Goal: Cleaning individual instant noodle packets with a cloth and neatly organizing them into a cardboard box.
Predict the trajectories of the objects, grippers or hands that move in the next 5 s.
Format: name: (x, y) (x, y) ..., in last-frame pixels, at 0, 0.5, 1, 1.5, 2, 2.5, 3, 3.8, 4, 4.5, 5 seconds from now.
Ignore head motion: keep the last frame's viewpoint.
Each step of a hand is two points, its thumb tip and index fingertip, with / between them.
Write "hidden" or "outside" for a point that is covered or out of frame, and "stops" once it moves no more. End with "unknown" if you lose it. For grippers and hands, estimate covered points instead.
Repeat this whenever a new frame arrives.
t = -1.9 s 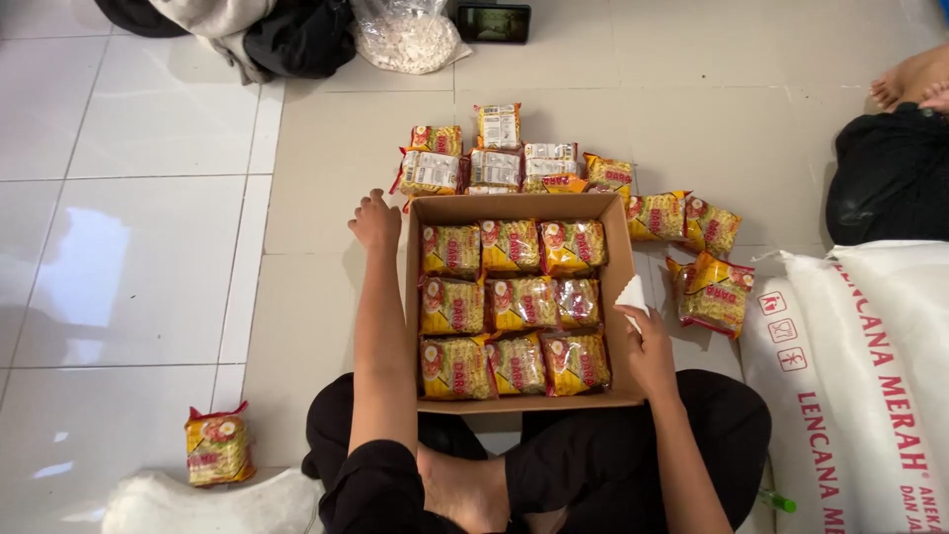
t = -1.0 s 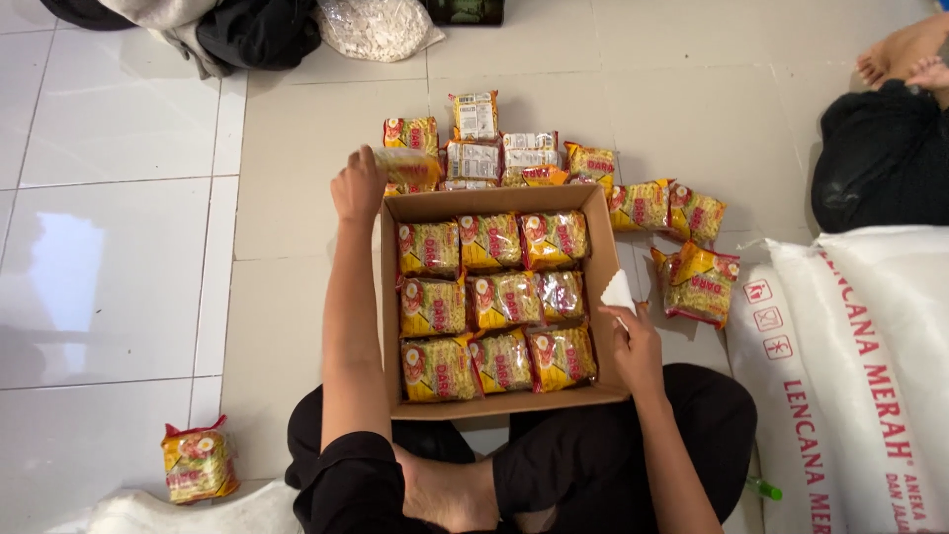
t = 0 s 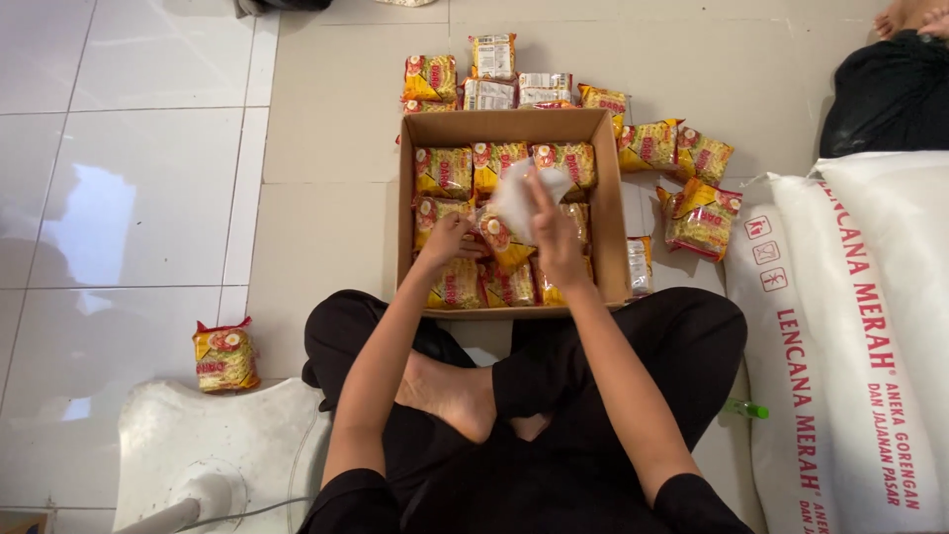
white wiping cloth: (526, 194) (495, 214) (500, 202) (519, 198) (489, 207) (510, 208) (525, 190) (495, 206) (522, 198) (506, 205) (496, 209)
left hand: (472, 218)/(473, 221) (477, 230)/(466, 217) (513, 254)/(477, 200) (515, 258)/(476, 190) (510, 253)/(481, 195) (509, 257)/(471, 191) (514, 260)/(470, 190) (507, 254)/(469, 193) (517, 259)/(470, 192) (512, 257)/(471, 193) (507, 255)/(470, 195)
right hand: (542, 220)/(529, 176) (499, 226)/(483, 203) (490, 213)/(486, 187) (515, 216)/(503, 194) (492, 244)/(464, 223) (520, 234)/(487, 226) (526, 228)/(512, 200) (497, 245)/(477, 229) (525, 227)/(512, 207) (515, 234)/(496, 218) (504, 246)/(479, 227)

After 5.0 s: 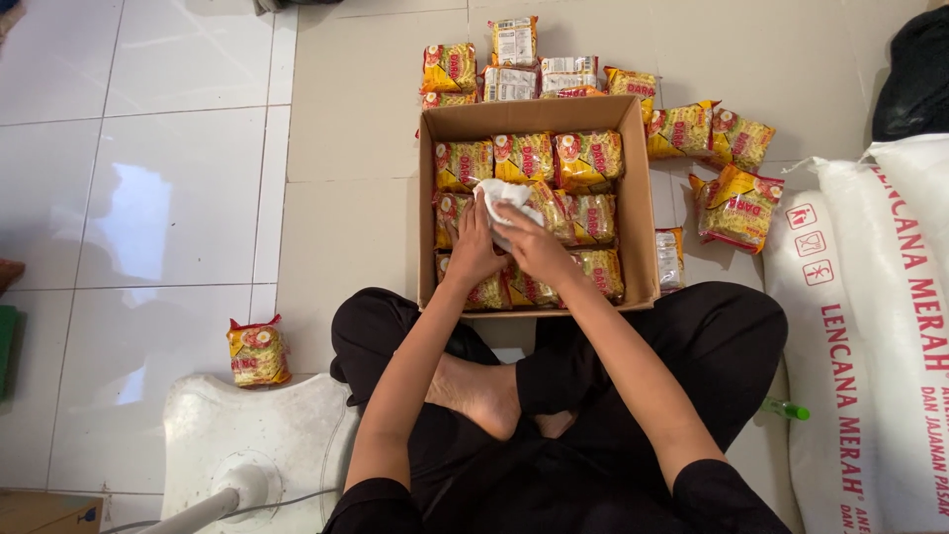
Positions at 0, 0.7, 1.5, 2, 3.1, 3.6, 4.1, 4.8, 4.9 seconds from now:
white wiping cloth: (506, 206) (547, 187) (513, 209) (510, 210) (556, 196) (563, 194) (577, 177) (564, 179) (555, 183)
left hand: (520, 251)/(480, 191) (529, 255)/(480, 188) (516, 253)/(478, 187) (521, 253)/(478, 190) (505, 228)/(486, 217) (510, 231)/(477, 201) (501, 228)/(483, 185) (502, 235)/(495, 198) (503, 234)/(497, 198)
right hand: (515, 243)/(488, 225) (551, 221)/(542, 199) (514, 235)/(503, 227) (517, 242)/(495, 231) (553, 214)/(559, 194) (567, 208)/(565, 188) (595, 197)/(588, 173) (566, 199)/(553, 187) (559, 204)/(544, 194)

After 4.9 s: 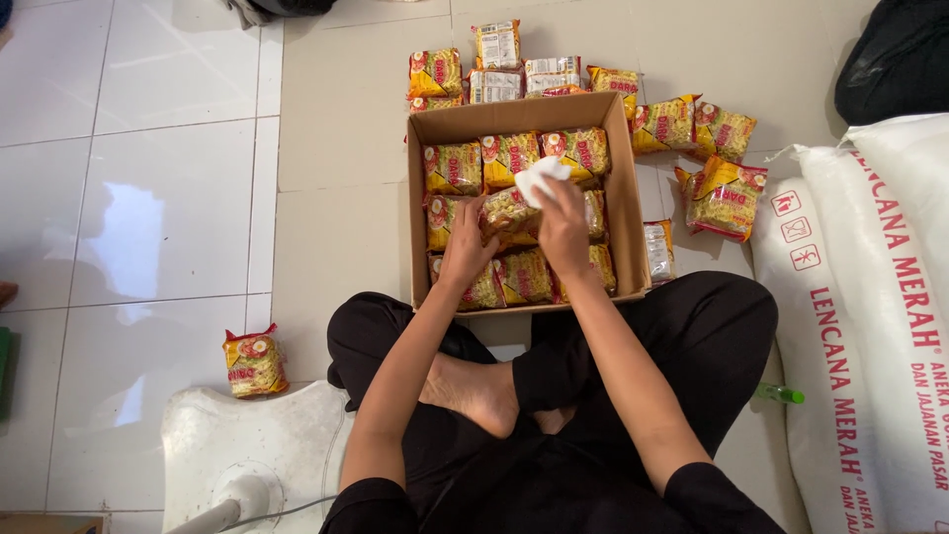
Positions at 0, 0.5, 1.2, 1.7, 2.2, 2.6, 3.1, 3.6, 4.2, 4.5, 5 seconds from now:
yellow instant noodle packet: (516, 208) (521, 208) (520, 195) (516, 222) stops
white wiping cloth: (541, 179) (551, 180) (553, 183) (540, 197) (515, 199) (519, 197) (518, 192) (526, 189) (511, 195) (533, 190) (537, 190)
left hand: (493, 233)/(485, 198) (493, 239)/(493, 199) (482, 222)/(496, 203) (492, 224)/(513, 210) (485, 225)/(511, 193) (491, 225)/(512, 195) (491, 225)/(512, 195) (488, 226)/(512, 193) (485, 230)/(509, 193) (485, 232)/(509, 191) (488, 234)/(490, 184)
right hand: (546, 200)/(531, 191) (555, 198)/(540, 188) (569, 200)/(548, 185) (544, 214)/(555, 180) (526, 222)/(510, 206) (531, 217)/(513, 203) (527, 210)/(509, 200) (525, 210)/(515, 198) (517, 221)/(508, 207) (524, 209)/(522, 193) (529, 206)/(530, 188)

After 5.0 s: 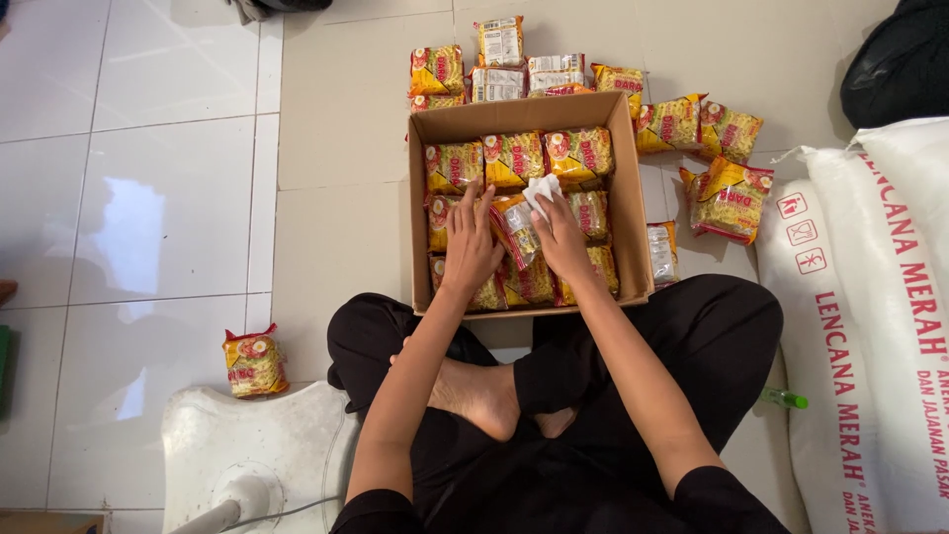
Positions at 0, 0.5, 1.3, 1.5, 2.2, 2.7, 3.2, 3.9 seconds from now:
yellow instant noodle packet: (519, 231) (513, 234) (511, 230) (512, 224) (518, 218) (525, 216) (524, 214) (527, 209)
white wiping cloth: (541, 193) (541, 196) (544, 200) (554, 193) (531, 200) (556, 190) (557, 194) (518, 203)
left hand: (491, 236)/(493, 186) (475, 233)/(477, 219) (513, 232)/(475, 199) (508, 232)/(471, 192) (508, 240)/(496, 200) (507, 242)/(501, 201) (510, 241)/(502, 199) (506, 243)/(496, 205)
right hand: (532, 209)/(534, 191) (529, 214)/(535, 193) (549, 214)/(544, 194) (567, 210)/(557, 189) (529, 224)/(508, 213) (559, 210)/(543, 199) (565, 215)/(579, 176) (522, 235)/(506, 211)

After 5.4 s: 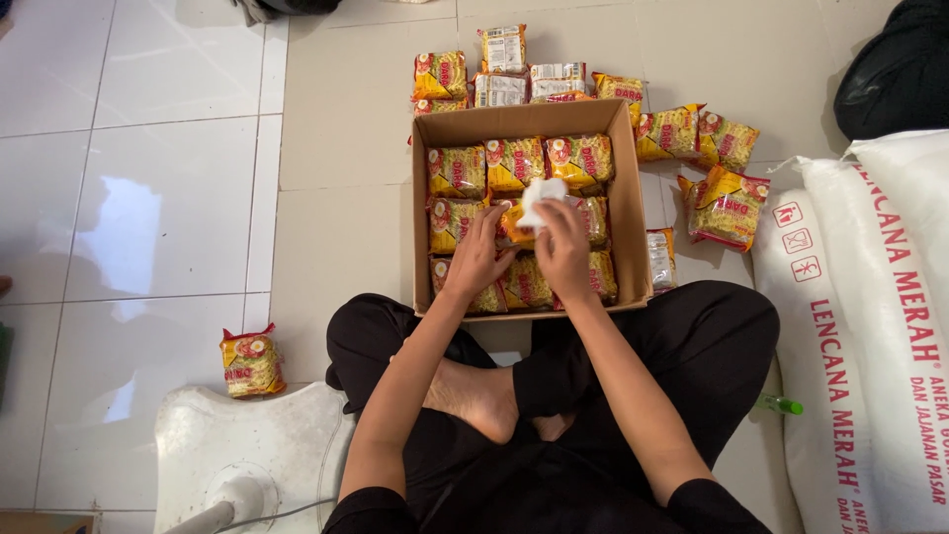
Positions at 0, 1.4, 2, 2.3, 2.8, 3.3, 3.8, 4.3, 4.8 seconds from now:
yellow instant noodle packet: (526, 221) (508, 208) (520, 217) (521, 218) (521, 217) (520, 218) (521, 230) (516, 223) (517, 222)
white wiping cloth: (541, 200) (526, 199) (535, 201) (541, 201) (550, 199) (547, 200) (540, 202) (521, 210) (529, 206)
left hand: (514, 249)/(507, 207) (500, 239)/(475, 201) (511, 243)/(490, 210) (510, 243)/(491, 211) (510, 243)/(491, 210) (511, 242)/(491, 210) (519, 241)/(486, 208) (504, 228)/(488, 211) (512, 242)/(493, 208)

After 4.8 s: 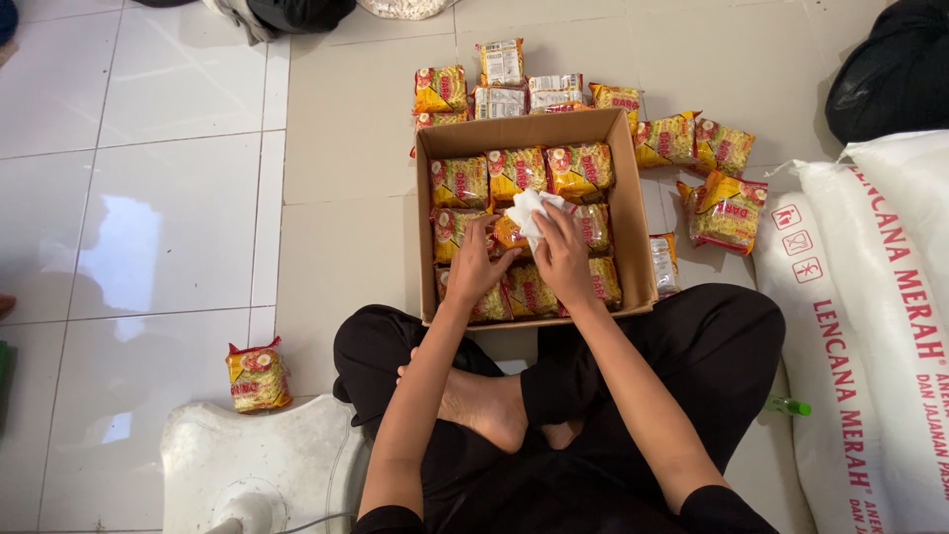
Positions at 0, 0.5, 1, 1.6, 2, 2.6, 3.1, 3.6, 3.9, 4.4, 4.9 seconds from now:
white wiping cloth: (532, 214) (550, 205) (541, 210) (542, 210) (517, 225) (522, 218) (521, 219) (522, 221) (517, 246) (550, 275) (528, 235)
left hand: (517, 249)/(496, 217) (516, 247)/(493, 217) (517, 249)/(494, 219) (517, 248)/(494, 218) (512, 248)/(493, 220) (512, 246)/(490, 219) (512, 247)/(492, 218) (514, 248)/(491, 219) (510, 252)/(491, 219) (521, 249)/(487, 213) (458, 326)/(422, 281)
right hand: (546, 237)/(532, 212) (555, 233)/(544, 211) (550, 237)/(538, 218) (552, 237)/(537, 217) (535, 249)/(515, 230) (545, 242)/(529, 222) (548, 241)/(529, 224) (552, 237)/(533, 220) (555, 243)/(531, 251) (582, 242)/(557, 245) (566, 234)/(537, 226)

